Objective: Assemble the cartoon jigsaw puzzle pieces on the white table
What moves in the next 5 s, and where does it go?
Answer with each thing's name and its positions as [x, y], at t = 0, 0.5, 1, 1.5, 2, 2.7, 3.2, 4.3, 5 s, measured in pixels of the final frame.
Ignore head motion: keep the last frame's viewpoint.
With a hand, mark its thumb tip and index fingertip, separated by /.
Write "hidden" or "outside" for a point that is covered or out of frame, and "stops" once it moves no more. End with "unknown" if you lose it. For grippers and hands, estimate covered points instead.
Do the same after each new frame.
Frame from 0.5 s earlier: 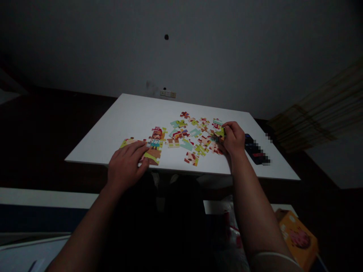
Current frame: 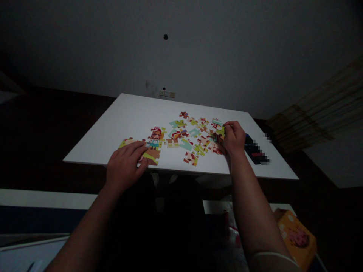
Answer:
yellow-green puzzle piece: [221, 131] [212, 133] [211, 135] hidden hidden hidden hidden hidden hidden
light blue and green puzzle piece: [186, 144] [186, 144] [186, 144] [186, 144] [183, 142] [155, 125] [146, 118] [148, 122] [155, 124]
right hand: [226, 126]/[224, 127] [213, 132]/[211, 131] [225, 124]/[224, 132] [205, 134]/[209, 140] [183, 146]/[189, 144] [159, 128]/[158, 121] [149, 122]/[148, 115] [152, 121]/[153, 123] [159, 122]/[157, 124]

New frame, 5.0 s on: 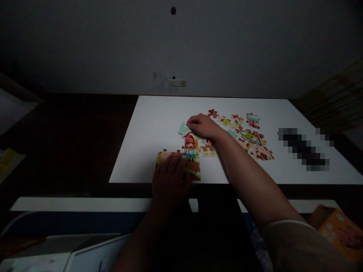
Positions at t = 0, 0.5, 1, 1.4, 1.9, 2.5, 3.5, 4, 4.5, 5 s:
red and white barn puzzle piece: [259, 139] [259, 139] [259, 139] [259, 139] [259, 139] hidden hidden [259, 138] [259, 136] [228, 152]
left hand: [185, 172]/[187, 159] [185, 173]/[188, 159] [185, 172]/[187, 159] [185, 172]/[188, 159] [185, 173]/[188, 158] [184, 172]/[187, 162] [188, 169]/[184, 157] [196, 161]/[193, 148] [196, 161]/[193, 149] [206, 163]/[201, 149]
right hand: [188, 126]/[186, 128] [187, 128]/[190, 130] [192, 128]/[196, 130] [192, 127]/[194, 127] [191, 132]/[191, 127] [248, 68]/[246, 91] [255, 140]/[256, 132] [257, 141]/[257, 136] [264, 140]/[257, 135] [235, 155]/[224, 147]

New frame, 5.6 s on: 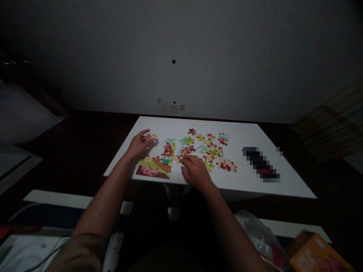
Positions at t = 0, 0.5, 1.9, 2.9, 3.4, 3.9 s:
red and white barn puzzle piece: [151, 139] [163, 143] [160, 146] [162, 144] [163, 147] [164, 148]
left hand: [154, 141]/[151, 133] [156, 137]/[158, 141] [161, 143]/[159, 143] [158, 142]/[157, 142] [159, 145]/[158, 144] [161, 146]/[159, 145]

